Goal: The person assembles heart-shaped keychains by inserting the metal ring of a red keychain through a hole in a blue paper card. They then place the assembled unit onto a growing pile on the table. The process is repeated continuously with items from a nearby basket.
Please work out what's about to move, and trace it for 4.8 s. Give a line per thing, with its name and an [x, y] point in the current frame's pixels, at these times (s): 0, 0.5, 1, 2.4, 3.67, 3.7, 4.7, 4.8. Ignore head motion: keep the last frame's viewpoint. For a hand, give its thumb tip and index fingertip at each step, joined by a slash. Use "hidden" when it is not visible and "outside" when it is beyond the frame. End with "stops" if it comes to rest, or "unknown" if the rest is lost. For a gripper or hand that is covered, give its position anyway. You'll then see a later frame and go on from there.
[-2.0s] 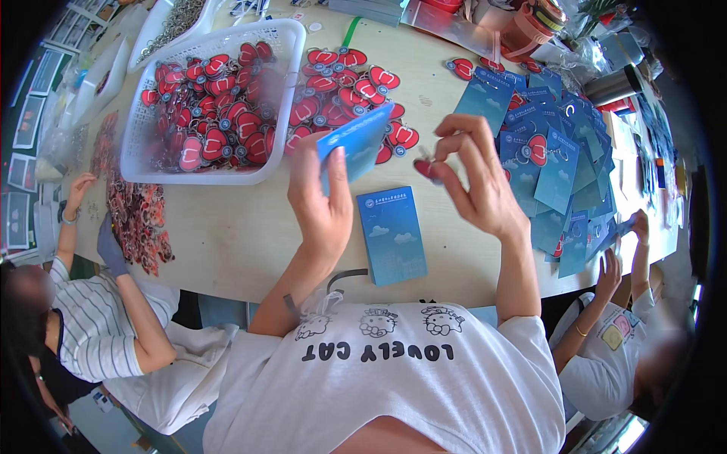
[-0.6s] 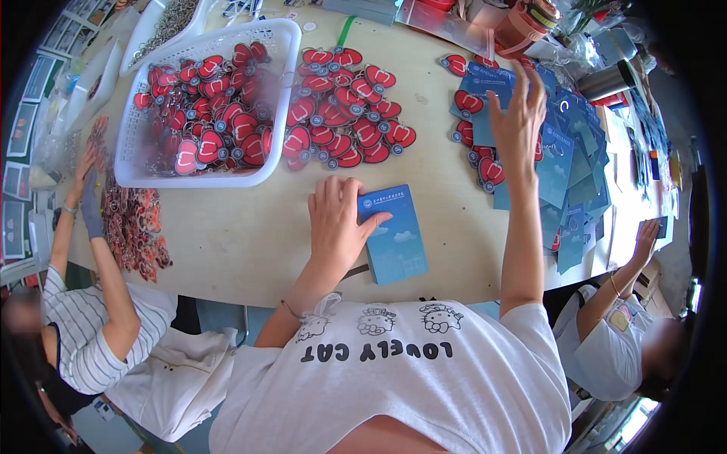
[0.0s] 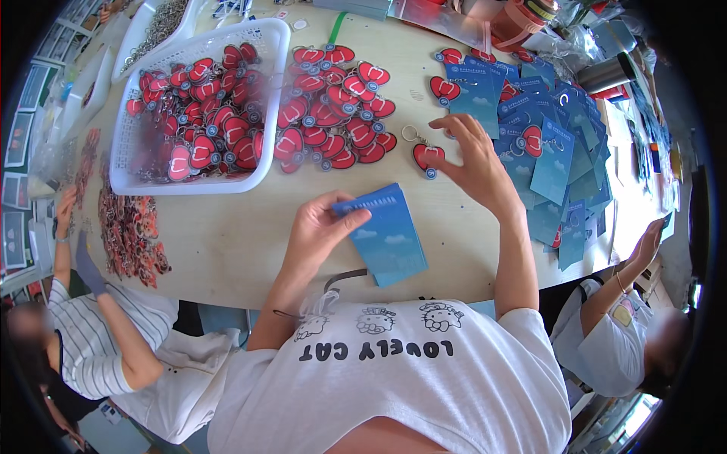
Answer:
blue paper card: [381, 233] [411, 271] [364, 168] [468, 126] [478, 96] stops
red heart keychain: [427, 157] [423, 157] [401, 180] [444, 143] [433, 118] stops
blue paper card: hidden [387, 238] [387, 238] [387, 238] [350, 193] [349, 190] [380, 230] [381, 231]
left hand: [369, 214]/[364, 208] [384, 256]/[389, 242] [357, 145]/[353, 135] [378, 212]/[350, 187] [325, 173]/[331, 156] [327, 170]/[331, 154] [371, 204]/[367, 184] [369, 206]/[366, 188]
right hand: [431, 159]/[437, 132] [419, 142]/[422, 137] [414, 169]/[415, 154] [476, 112]/[485, 80] [386, 80]/[390, 75] [387, 81]/[391, 77] [416, 128]/[415, 110] [418, 129]/[416, 113]

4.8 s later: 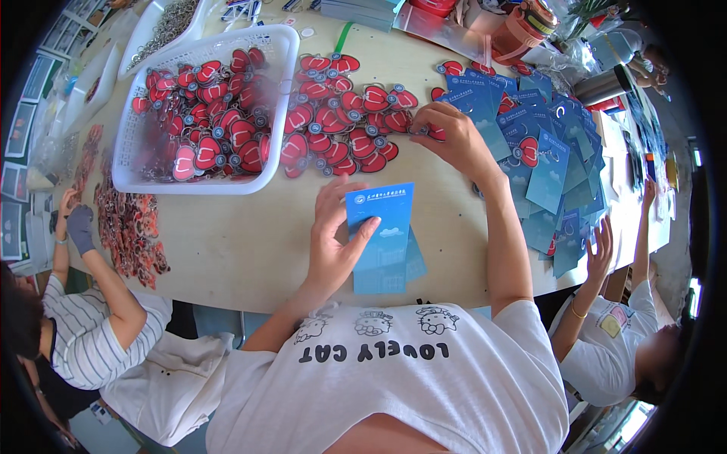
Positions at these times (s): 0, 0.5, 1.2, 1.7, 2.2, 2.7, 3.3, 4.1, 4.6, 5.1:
blue paper card: [381, 237] [331, 145] [364, 160] [366, 181] [488, 111] stops
red heart keychain: hidden [434, 104] [380, 188] [378, 216] [460, 99] [451, 88] stops
blue paper card: [384, 284] [367, 240] [367, 240] [367, 240] [367, 240] [366, 230] [348, 205] [310, 174] [333, 157] [336, 168]
red heart keychain: hidden hidden hidden hidden [397, 120] [397, 120] [403, 122] [350, 174] [358, 182] [365, 200]
left hand: [370, 212]/[368, 195] [317, 144]/[314, 127] [366, 171]/[358, 151] [359, 165]/[351, 141] [366, 215]/[335, 188] [352, 209]/[350, 200] [329, 185]/[331, 174] [311, 156]/[310, 144] [321, 162]/[323, 148] [336, 165]/[317, 139]
right hand: [418, 139]/[417, 123] [446, 88]/[447, 83] [375, 165]/[394, 137] [374, 165]/[379, 138] [503, 86]/[519, 64] [371, 110]/[373, 90] [395, 99]/[389, 87] [360, 144]/[359, 134] [351, 159]/[370, 130] [365, 163]/[370, 117]

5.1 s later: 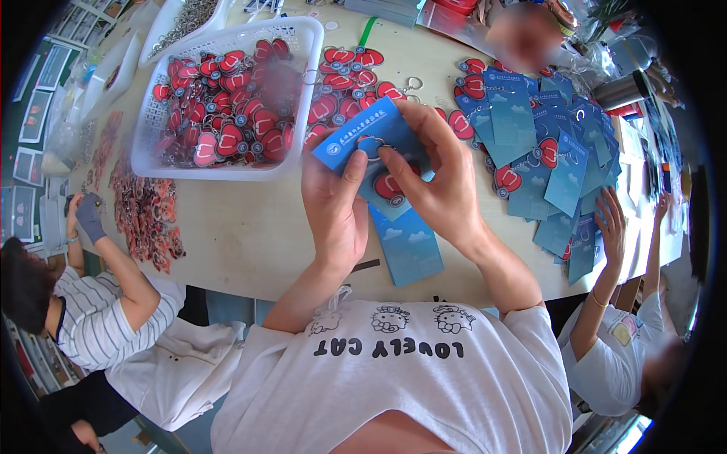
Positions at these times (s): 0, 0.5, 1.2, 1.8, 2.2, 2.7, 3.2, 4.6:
blue paper card: [369, 148] [515, 92] [513, 85] [513, 85] [513, 85] [513, 85] [513, 85] hidden
red heart keychain: [392, 186] [515, 104] [479, 79] [479, 79] [479, 79] [479, 79] [479, 79] hidden
blue paper card: [409, 246] [409, 246] [409, 246] [385, 210] [391, 228] [393, 161] [396, 167] [502, 87]
red heart keychain: hidden hidden hidden [427, 95] [452, 126] [406, 200] [402, 207] [510, 72]
blue paper card: hidden hidden hidden hidden [378, 175] [395, 239] stops
left hand: [362, 154]/[343, 128] [393, 218]/[367, 192] [385, 219]/[363, 196] [362, 195]/[356, 185] [372, 200]/[366, 200] [383, 167]/[378, 150] [385, 164]/[382, 143] [427, 250]/[426, 226]
right hand: [390, 154]/[397, 109] [525, 82]/[541, 59] [408, 83]/[415, 73] [443, 88]/[438, 80] [467, 141]/[467, 130] [409, 159]/[414, 147] [408, 162]/[418, 121] [419, 104]/[425, 102]

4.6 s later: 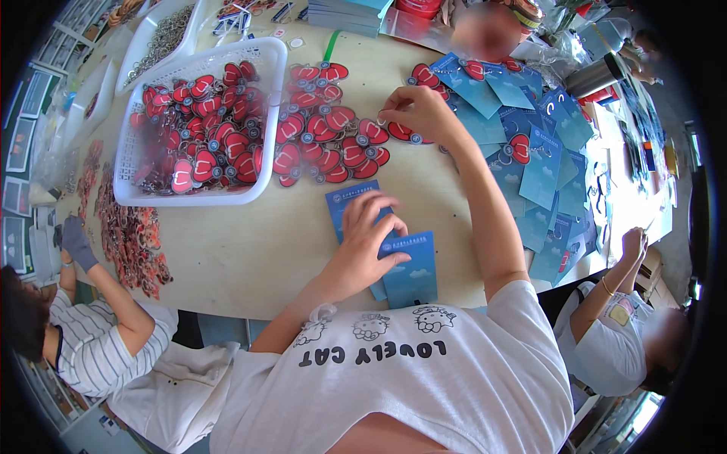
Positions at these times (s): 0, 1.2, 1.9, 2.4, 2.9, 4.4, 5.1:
blue paper card: [410, 270] [345, 166] [319, 157] [342, 158] [347, 176] [484, 100] [484, 100]
red heart keychain: [400, 128] [368, 152] [375, 143] [364, 193] [363, 214] [470, 103] hidden
blue paper card: [346, 205] [346, 205] [346, 205] [346, 205] [346, 205] [363, 229] [311, 178]
red heart keychain: hidden hidden hidden hidden hidden [389, 70] [393, 94]
blue paper card: hidden hidden hidden hidden hidden [350, 272] [352, 238]
left hand: [405, 258]/[400, 235] [343, 174]/[332, 159] [301, 150]/[293, 141] [333, 167]/[331, 145] [334, 172]/[332, 147] [346, 215]/[339, 209] [292, 174]/[287, 172]
right hand: [384, 114]/[391, 111] [363, 167]/[367, 158] [386, 151]/[398, 138] [352, 159]/[364, 147] [352, 170]/[361, 118] [404, 70]/[406, 49] [413, 89]/[419, 79]

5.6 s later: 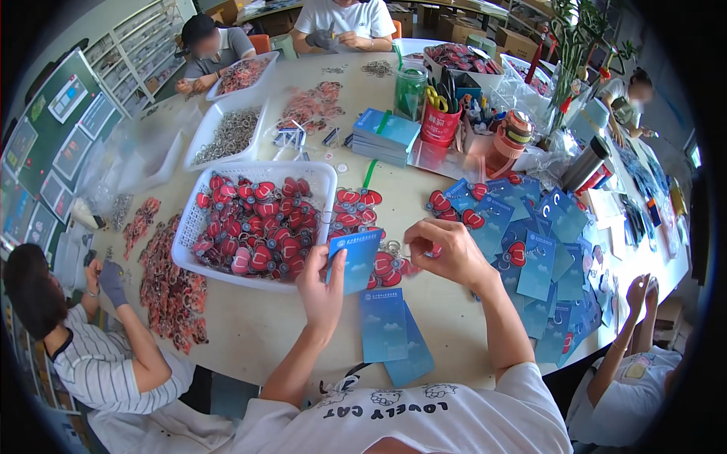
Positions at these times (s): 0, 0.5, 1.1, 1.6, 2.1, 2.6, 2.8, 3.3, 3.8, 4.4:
blue paper card: [353, 260] [381, 259] [365, 252] [368, 266] [367, 271] [473, 215] [496, 204] [468, 215] stops
red heart keychain: [433, 250] [392, 281] [377, 278] [378, 286] [378, 296] [455, 221] [478, 197] [460, 191] stops
blue paper card: [384, 325] [384, 325] [384, 325] [384, 325] [384, 325] [384, 325] [384, 325] [366, 314] [331, 276] [355, 276]
red heart keychain: hidden hidden hidden hidden hidden [385, 263] [385, 263] [385, 263] [381, 269] [377, 290]
left hand: [342, 253]/[339, 253] [374, 261]/[370, 245] [368, 260]/[366, 250] [370, 262]/[365, 250] [376, 266]/[371, 248] [377, 309]/[351, 298] [387, 314]/[358, 301] [366, 308]/[365, 298] [333, 270]/[332, 257] [370, 263]/[367, 248]
right hand: [417, 251]/[412, 239] [390, 260]/[393, 250] [386, 257]/[394, 244] [386, 256]/[391, 246] [388, 258]/[391, 254] [489, 192]/[498, 171] [506, 180]/[521, 159] [399, 249]/[400, 240] [409, 241]/[410, 240] [382, 253]/[389, 239]

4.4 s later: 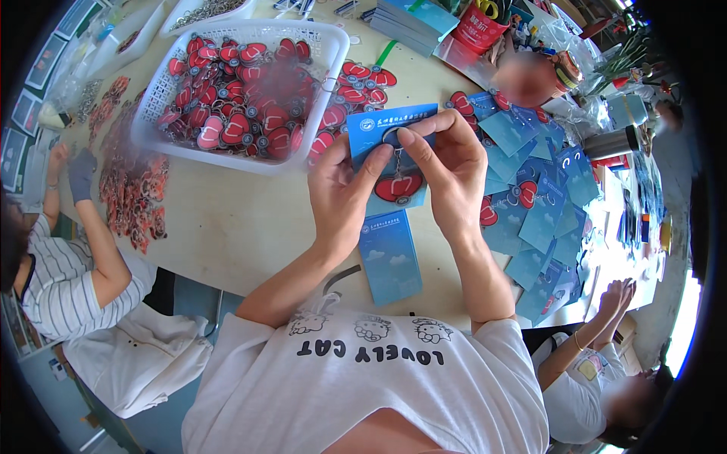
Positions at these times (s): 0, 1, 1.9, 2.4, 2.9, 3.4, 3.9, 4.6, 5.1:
blue paper card: [393, 157] [516, 138] [511, 134] [511, 134] [511, 134] [511, 134] [511, 134] hidden hidden
red heart keychain: [398, 187] [500, 118] [497, 115] [497, 115] [497, 115] [497, 115] [497, 115] hidden hidden
blue paper card: [390, 258] [390, 258] [383, 239] [378, 233] [371, 198] [399, 167] [400, 181] [517, 123] [517, 123]
red heart keychain: hidden [409, 177] [413, 163] [430, 164] [435, 218] [395, 207] [393, 216] [501, 99] [501, 99]
blue paper card: hidden hidden hidden hidden [378, 244] [378, 244] [378, 244] [366, 207] [330, 186]
red heart keychain: hidden hidden hidden hidden hidden hidden hidden [385, 153] [429, 166]
left hand: [383, 149]/[381, 129] [381, 238]/[361, 198] [362, 225]/[347, 206] [350, 211]/[347, 198] [342, 171]/[340, 175] [385, 171]/[384, 154] [388, 179]/[371, 147] [360, 211]/[348, 200] [326, 193]/[310, 161]
right hand: [402, 139]/[415, 123] [532, 114]/[552, 97] [429, 137]/[430, 131] [441, 149]/[439, 141] [435, 184]/[441, 173] [408, 171]/[428, 140] [412, 176]/[430, 108] [416, 137]/[419, 129] [433, 166]/[447, 152]

